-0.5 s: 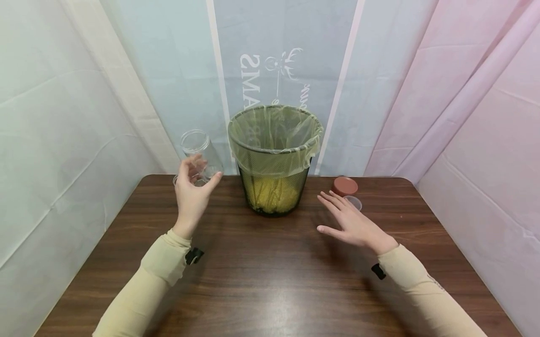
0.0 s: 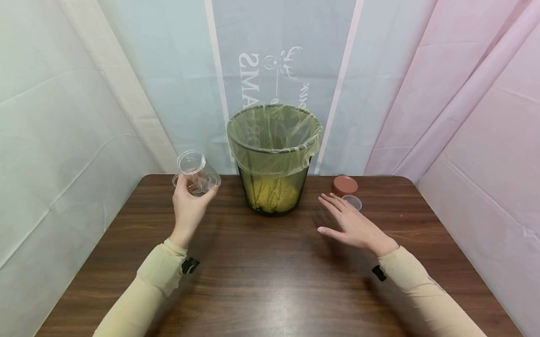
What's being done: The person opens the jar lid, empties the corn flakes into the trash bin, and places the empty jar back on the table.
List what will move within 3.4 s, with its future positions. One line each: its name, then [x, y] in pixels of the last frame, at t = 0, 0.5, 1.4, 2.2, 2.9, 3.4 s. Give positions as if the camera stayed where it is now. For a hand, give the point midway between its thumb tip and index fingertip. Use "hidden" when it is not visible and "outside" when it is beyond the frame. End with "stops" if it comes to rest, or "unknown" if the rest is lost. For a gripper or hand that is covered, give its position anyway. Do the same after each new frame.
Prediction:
clear plastic jar: [199, 173] [198, 184] [188, 198] [183, 203] [182, 206] [180, 208]
left hand: [210, 179] [207, 189] [195, 203] [186, 209] [187, 214] [184, 218]
right hand: [324, 215] [330, 216] [337, 216] [346, 215] [355, 216] [359, 218]

